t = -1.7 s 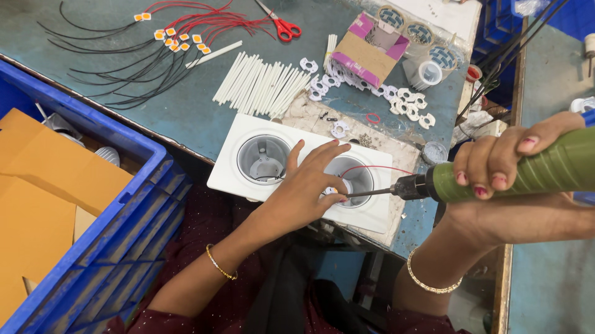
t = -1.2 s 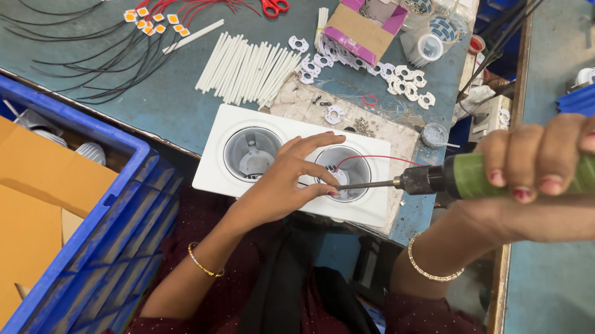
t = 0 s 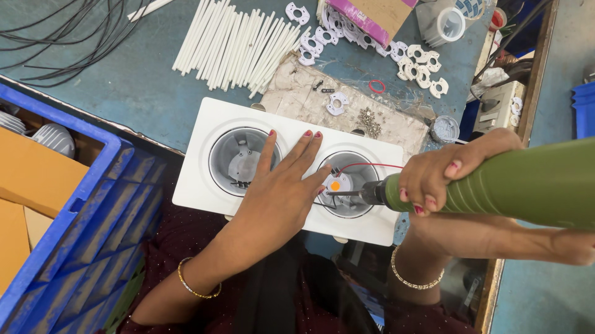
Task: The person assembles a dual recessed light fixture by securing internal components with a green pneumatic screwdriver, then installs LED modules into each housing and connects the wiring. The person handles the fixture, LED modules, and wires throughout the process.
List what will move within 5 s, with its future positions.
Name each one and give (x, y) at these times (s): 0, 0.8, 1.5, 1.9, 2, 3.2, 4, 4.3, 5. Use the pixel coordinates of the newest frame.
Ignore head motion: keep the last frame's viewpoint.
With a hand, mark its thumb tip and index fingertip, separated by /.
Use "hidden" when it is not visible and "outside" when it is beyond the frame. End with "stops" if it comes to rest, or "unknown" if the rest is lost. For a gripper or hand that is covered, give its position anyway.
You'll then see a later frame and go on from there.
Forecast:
green pneumatic screwdriver: (502, 184) (501, 192) (527, 193) (524, 193) (528, 203) (529, 176) outside outside outside
white dual recessed light fixture: (290, 171) (289, 169) (289, 167) (289, 167) (290, 168) (287, 168) (275, 205) (275, 205) (283, 184)
left hand: (319, 191)/(326, 166) (331, 198)/(313, 196) (330, 195)/(312, 195) (329, 195)/(311, 197) (329, 193)/(312, 196) (328, 197)/(318, 194) (213, 196)/(223, 176) (245, 265)/(257, 256) (298, 264)/(296, 248)
right hand: outside/(459, 188) (576, 257)/(447, 183) (570, 254)/(426, 174) (549, 251)/(415, 166) (549, 251)/(414, 167) (591, 217)/(422, 159) outside outside (372, 193)/(366, 185)

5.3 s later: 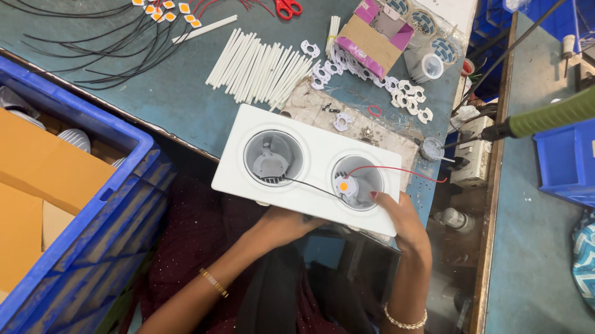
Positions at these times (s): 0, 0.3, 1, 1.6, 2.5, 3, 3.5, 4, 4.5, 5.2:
white dual recessed light fixture: (311, 170) (313, 173) (354, 155) (389, 148) (339, 174) (332, 174) (334, 167) (332, 169) (331, 171) (331, 162)
clear tape roll: hidden hidden (334, 204) (319, 180) hidden hidden hidden hidden hidden hidden
left hand: (324, 219)/(322, 200) (319, 208)/(320, 192) (335, 223)/(337, 192) (322, 212)/(315, 155) (286, 185)/(286, 144) (256, 155)/(272, 132) (285, 139)/(291, 137) (260, 143)/(273, 129) (274, 189)/(279, 150) (285, 184)/(277, 140)
right hand: (375, 197)/(366, 191) (379, 201)/(371, 196) (426, 213)/(419, 197) (442, 224)/(424, 202) (411, 200)/(408, 193) (402, 197)/(394, 194) (390, 153)/(398, 145) (396, 168)/(393, 163) (397, 174)/(390, 172) (411, 159)/(404, 152)

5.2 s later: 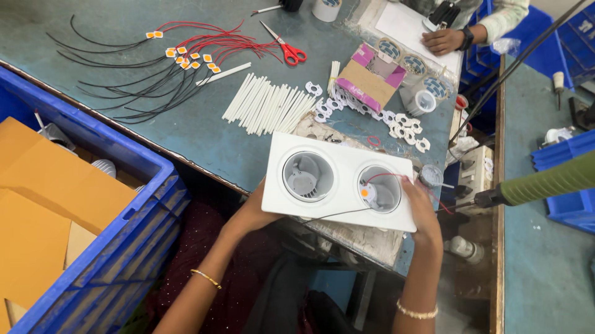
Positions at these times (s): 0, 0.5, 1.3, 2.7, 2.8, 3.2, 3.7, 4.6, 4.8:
LED module with red and black wires: hidden hidden hidden (366, 318) (373, 307) (391, 265) (391, 260) stops
thin white paste applicator stick: (446, 186) (446, 186) (446, 186) (446, 186) (446, 186) (445, 184) (445, 179) (445, 171) (440, 171)
left hand: (295, 207)/(288, 168) (245, 154)/(249, 143) (212, 65)/(205, 59) (354, 318)/(347, 312) (362, 304)/(359, 303) (383, 265)/(382, 262) (383, 259)/(382, 255) stops
right hand: (406, 184)/(399, 179) (402, 218)/(393, 219) (394, 218)/(391, 214) (475, 225)/(468, 224) (467, 207)/(475, 201) (445, 188)/(448, 182) (449, 171)/(448, 167) stops

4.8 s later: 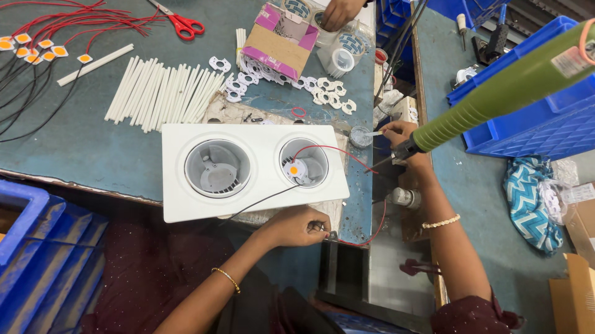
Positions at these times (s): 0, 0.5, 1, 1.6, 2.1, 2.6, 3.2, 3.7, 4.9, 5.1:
LED module with red and black wires: (332, 237) (332, 233) (330, 227) (333, 226) (332, 226) (331, 226) (334, 227) (333, 227) (257, 224) (223, 174)
thin white paste applicator stick: (374, 134) (376, 148) (390, 172) (346, 228) (336, 230) (336, 236) (352, 230) (377, 145) (380, 150) (380, 150)
left hand: (323, 238)/(323, 234) (323, 235)/(322, 233) (323, 227)/(325, 225) (324, 228)/(323, 231) (323, 227)/(325, 228) (323, 226)/(325, 230) (325, 227)/(327, 231) (324, 228)/(326, 230) (233, 238)/(235, 226) (189, 194)/(183, 189)
right hand: (386, 132)/(384, 132) (390, 144)/(388, 147) (403, 178)/(399, 173) (355, 241)/(357, 232) (340, 246)/(341, 237) (341, 252)/(340, 242) (364, 234)/(362, 227) (387, 153)/(386, 149) (303, 240)/(264, 225) (268, 189)/(228, 178)

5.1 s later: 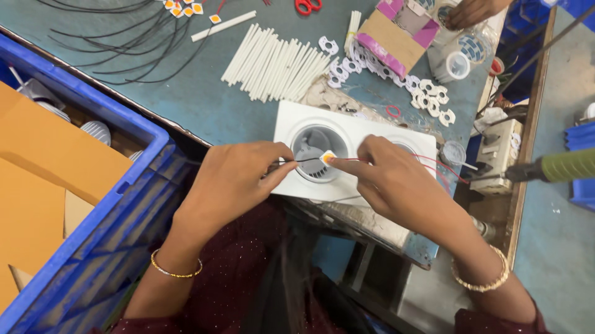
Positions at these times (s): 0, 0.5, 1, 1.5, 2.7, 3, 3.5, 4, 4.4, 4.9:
white dual recessed light fixture: (355, 160) (355, 160) (355, 160) (355, 160) (355, 160) (355, 160) (361, 175) (365, 182) (367, 185) (362, 178)
LED module with red and black wires: (328, 158) (307, 155) (302, 146) (299, 145) (311, 166) (313, 169) stops
white plastic LED holder ring: (339, 72) (339, 72) (339, 72) (335, 69) (317, 171) stops
left hand: (296, 169)/(289, 162) (294, 148)/(285, 143) (286, 147)/(280, 143) (273, 148)/(268, 141) (309, 152)/(314, 143) (307, 164)/(309, 145) (301, 176)/(306, 155) (302, 182)/(313, 157) (302, 188)/(311, 162) (306, 179)/(310, 160)
right hand: (365, 184)/(331, 163) (329, 167)/(311, 163) (348, 66)/(336, 59) (346, 72)/(333, 60) (533, 223)/(521, 201) (519, 252)/(518, 243) (419, 209)/(448, 202) (417, 211)/(442, 202) (428, 223)/(454, 209) (436, 204)/(432, 189)

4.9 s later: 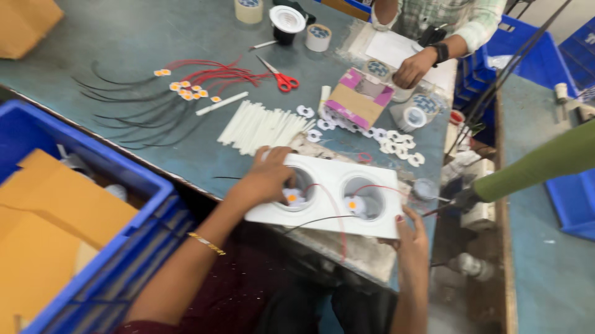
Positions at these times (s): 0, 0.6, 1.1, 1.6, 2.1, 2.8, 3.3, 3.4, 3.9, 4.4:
white dual recessed light fixture: (327, 195) (325, 201) (332, 205) (323, 202) (325, 205) (326, 204) (315, 198) (314, 197) (312, 205) (316, 208)
LED module with red and black wires: (292, 198) (285, 197) (281, 194) stops
white plastic LED holder ring: (293, 198) (287, 197) (284, 195) stops
left hand: (286, 205)/(288, 188) (280, 197)/(281, 186) (279, 192)/(278, 181) (274, 199)/(275, 180) (274, 199)/(277, 184) (275, 200)/(275, 183) (275, 199)/(275, 181) (274, 199)/(276, 181) (271, 199)/(277, 181) (272, 201)/(275, 185)
right hand: (399, 217)/(398, 207) (381, 224)/(378, 224) (381, 217)/(382, 213) (368, 211)/(370, 203) (369, 214)/(371, 207) (369, 211)/(371, 204) (374, 162)/(377, 156) (367, 170)/(371, 171) (379, 167)/(366, 171) (354, 167)/(353, 163)

